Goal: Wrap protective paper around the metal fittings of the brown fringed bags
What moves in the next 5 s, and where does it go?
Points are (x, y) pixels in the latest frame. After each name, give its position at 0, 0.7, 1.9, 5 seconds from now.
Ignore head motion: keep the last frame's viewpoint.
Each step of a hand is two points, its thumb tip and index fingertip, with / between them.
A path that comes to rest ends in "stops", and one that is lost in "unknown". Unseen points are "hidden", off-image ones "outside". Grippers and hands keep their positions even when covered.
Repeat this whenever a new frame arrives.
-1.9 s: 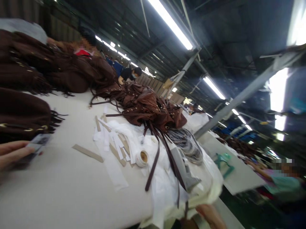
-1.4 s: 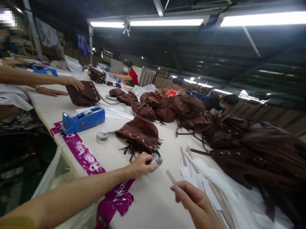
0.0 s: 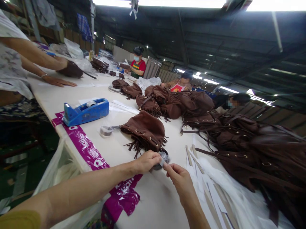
narrow tan paper strip: (164, 163) (165, 170) (165, 170) hidden
left hand: (162, 160)/(158, 167) (164, 163)/(159, 169) (161, 174)/(161, 161) unknown
right hand: (164, 164)/(167, 176) (162, 168)/(165, 168) (167, 171)/(168, 177) (157, 140)/(159, 149)

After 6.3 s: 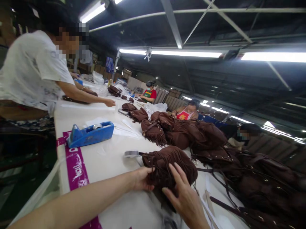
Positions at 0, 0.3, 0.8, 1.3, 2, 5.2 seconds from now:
brown fringed bag with coiled straps: (170, 169) (168, 176) (165, 171) (167, 174) (168, 176) (162, 187)
left hand: (157, 169)/(157, 177) (156, 179)/(157, 187) (155, 173)/(157, 183) (149, 164)/(155, 192) (151, 174)/(148, 183) (150, 208)/(147, 214)
right hand: (171, 185)/(171, 165) (167, 186)/(163, 184) (166, 185)/(161, 177) (154, 197)/(161, 182) (157, 197)/(152, 187) outside

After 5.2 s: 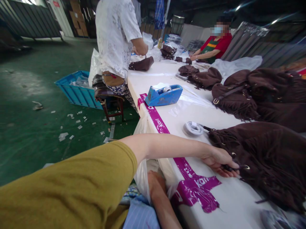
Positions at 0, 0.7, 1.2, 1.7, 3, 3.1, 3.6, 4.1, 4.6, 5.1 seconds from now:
brown fringed bag with coiled straps: (265, 159) (268, 156) (279, 156) (279, 159) (274, 160) (275, 160) (280, 162) (274, 162) (270, 161) (270, 161)
white protective paper piece: hidden hidden (243, 181) (239, 173) (235, 171) (235, 170) (233, 173) (229, 172) (223, 170) (222, 172)
left hand: (238, 170)/(238, 173) (232, 167)/(238, 172) (247, 163)/(248, 169) (233, 169)/(228, 172) (240, 166)/(228, 164) (241, 167)/(228, 164) (229, 168)/(231, 171) (239, 170)/(229, 168) (230, 171)/(226, 168) (230, 172)/(226, 165)

